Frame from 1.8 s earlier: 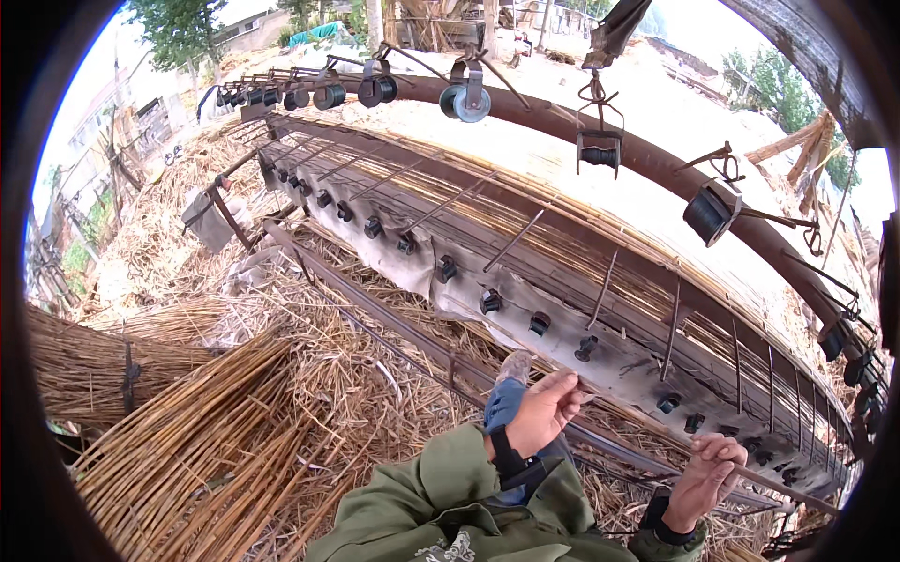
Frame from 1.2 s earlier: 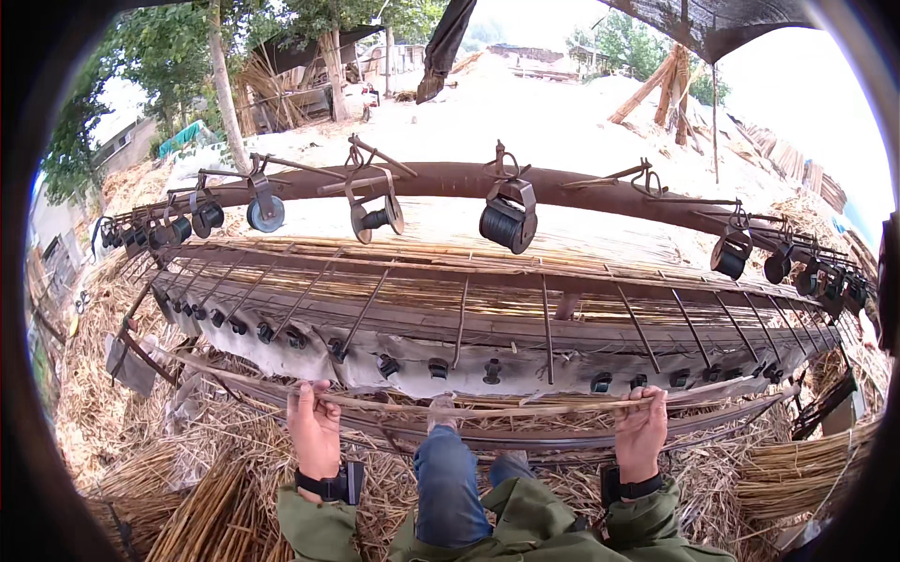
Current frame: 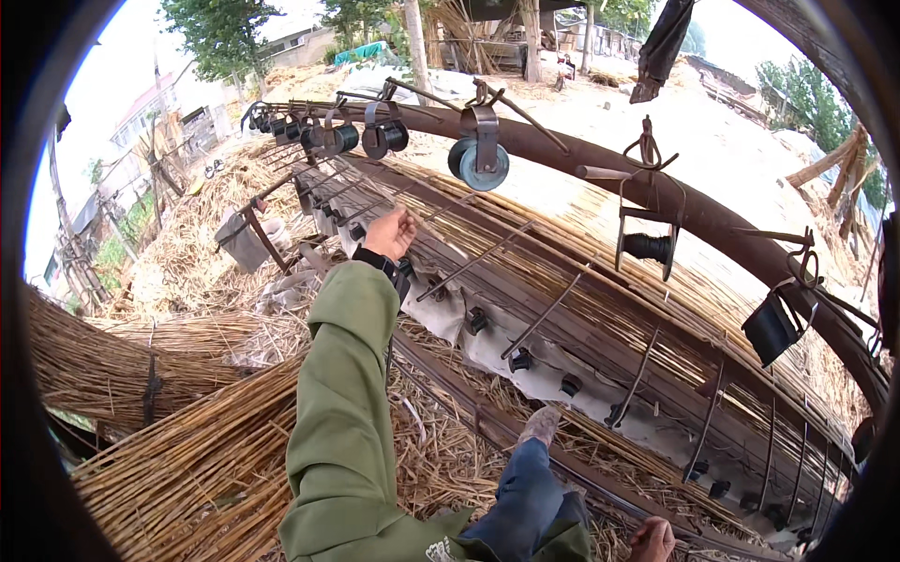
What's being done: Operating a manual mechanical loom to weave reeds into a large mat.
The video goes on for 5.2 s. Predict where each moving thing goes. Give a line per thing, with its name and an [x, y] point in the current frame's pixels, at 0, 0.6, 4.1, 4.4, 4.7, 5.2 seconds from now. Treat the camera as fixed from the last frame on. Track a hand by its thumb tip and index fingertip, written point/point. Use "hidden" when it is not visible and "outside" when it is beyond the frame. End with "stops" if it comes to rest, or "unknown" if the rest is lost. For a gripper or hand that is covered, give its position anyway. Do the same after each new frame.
small bunch of yellow reeds: hidden hidden [132, 436] [138, 401] [133, 356] outside
left hand: [400, 204]/[405, 208] [537, 533]/[542, 528] [106, 436]/[107, 435] [108, 400]/[115, 400] [165, 336]/[171, 344] [449, 474]/[429, 476]
right hand: [669, 521]/[644, 527] [570, 554]/[559, 552] unknown

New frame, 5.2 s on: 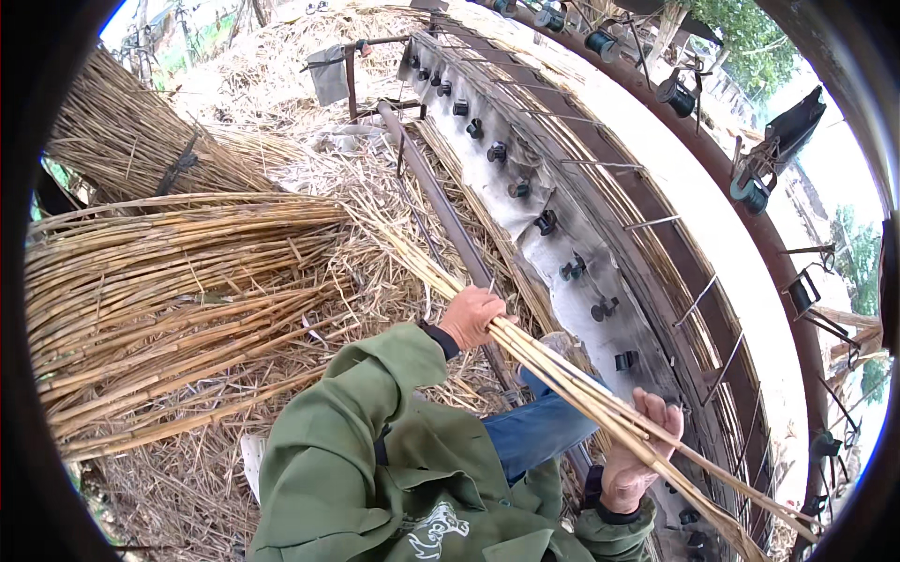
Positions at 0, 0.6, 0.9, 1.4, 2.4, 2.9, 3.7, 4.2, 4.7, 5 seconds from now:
small bunch of yellow reeds: [532, 354] [570, 393] [646, 444] [610, 522] [575, 400] [575, 400] [575, 400] [618, 558] [606, 545] [604, 550]
single long yellow reed: hidden hidden hidden outside [590, 414] [582, 333] [647, 423] [737, 487] [753, 440] [740, 445]
left hand: [513, 323]/[495, 318] [604, 456]/[605, 447] [555, 410]/[560, 400] [494, 368]/[494, 360] [537, 333]/[544, 343] [578, 214]/[582, 222] [607, 183]/[618, 192] [562, 509]/[588, 507] [568, 508]/[576, 508] [569, 512]/[579, 514]

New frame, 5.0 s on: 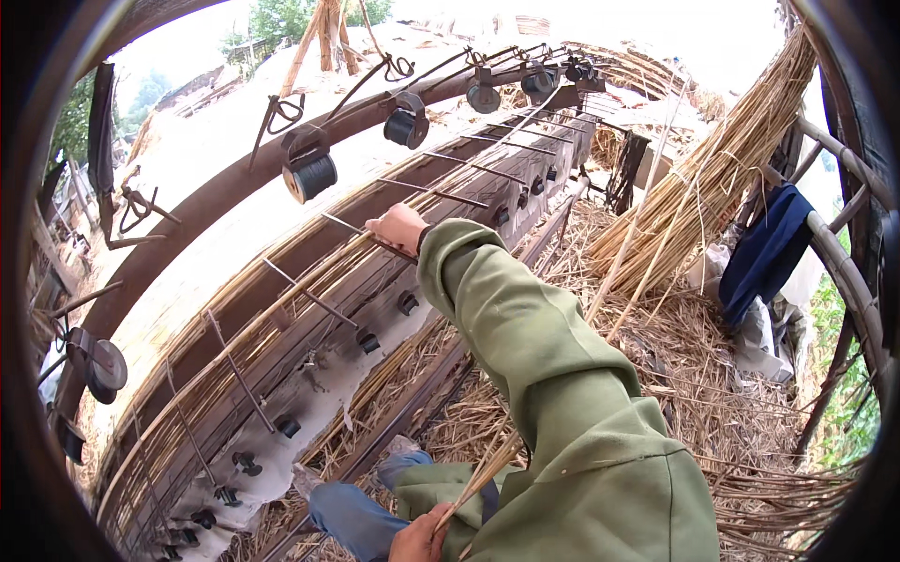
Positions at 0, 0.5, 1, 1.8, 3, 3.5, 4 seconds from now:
small bunch of yellow reeds: [481, 478] [450, 531] outside outside outside outside outside
single long yellow reed: [345, 253] [176, 409] stops
left hand: [445, 528]/[445, 509] [458, 536]/[446, 520] [460, 536]/[441, 522] outside [372, 540]/[398, 516] [363, 552]/[316, 536] [358, 550]/[332, 546]
right hand: [374, 224]/[385, 239] [476, 519]/[446, 492] [294, 363]/[276, 331] [492, 528]/[461, 513] outside/[326, 549] [507, 384]/[511, 402] [311, 544]/[329, 530]

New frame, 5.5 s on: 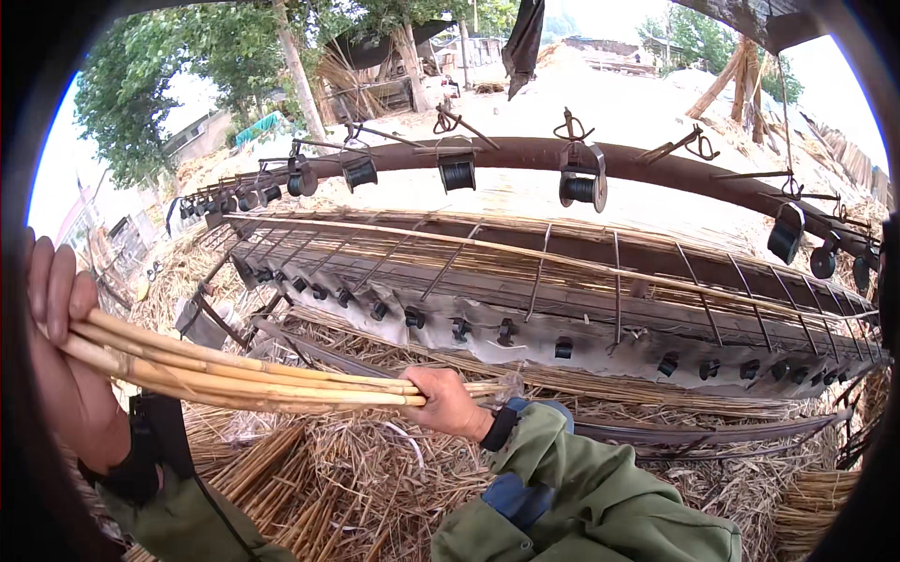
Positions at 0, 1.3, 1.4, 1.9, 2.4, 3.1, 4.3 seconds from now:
small bunch of yellow reeds: [281, 388] [434, 452] [431, 447] [453, 470] [611, 475] [619, 505] [603, 506]
pair of long yellow reeds: hidden hidden hidden [502, 339] [729, 308] [788, 286] [757, 279]
right hand: [399, 404]/[402, 389] [566, 472]/[566, 466] [573, 462]/[574, 457] [651, 401]/[646, 384] [739, 324]/[738, 315] [814, 289]/[812, 286] [767, 281]/[765, 272]

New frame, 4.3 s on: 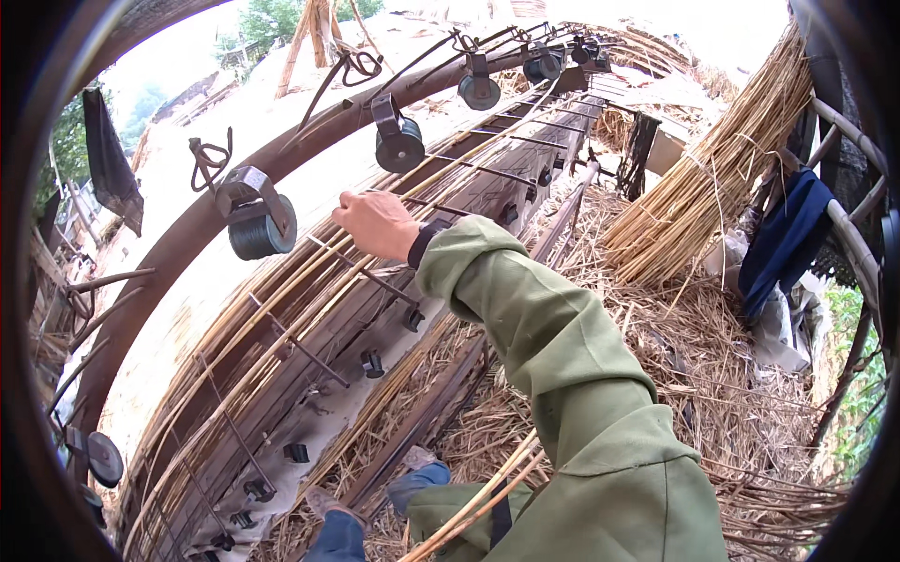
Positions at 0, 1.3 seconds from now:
small bunch of yellow reeds: [478, 503] outside
pair of long yellow reeds: [345, 239] [226, 328]
right hand: [357, 227]/[349, 221] [248, 327]/[257, 302]

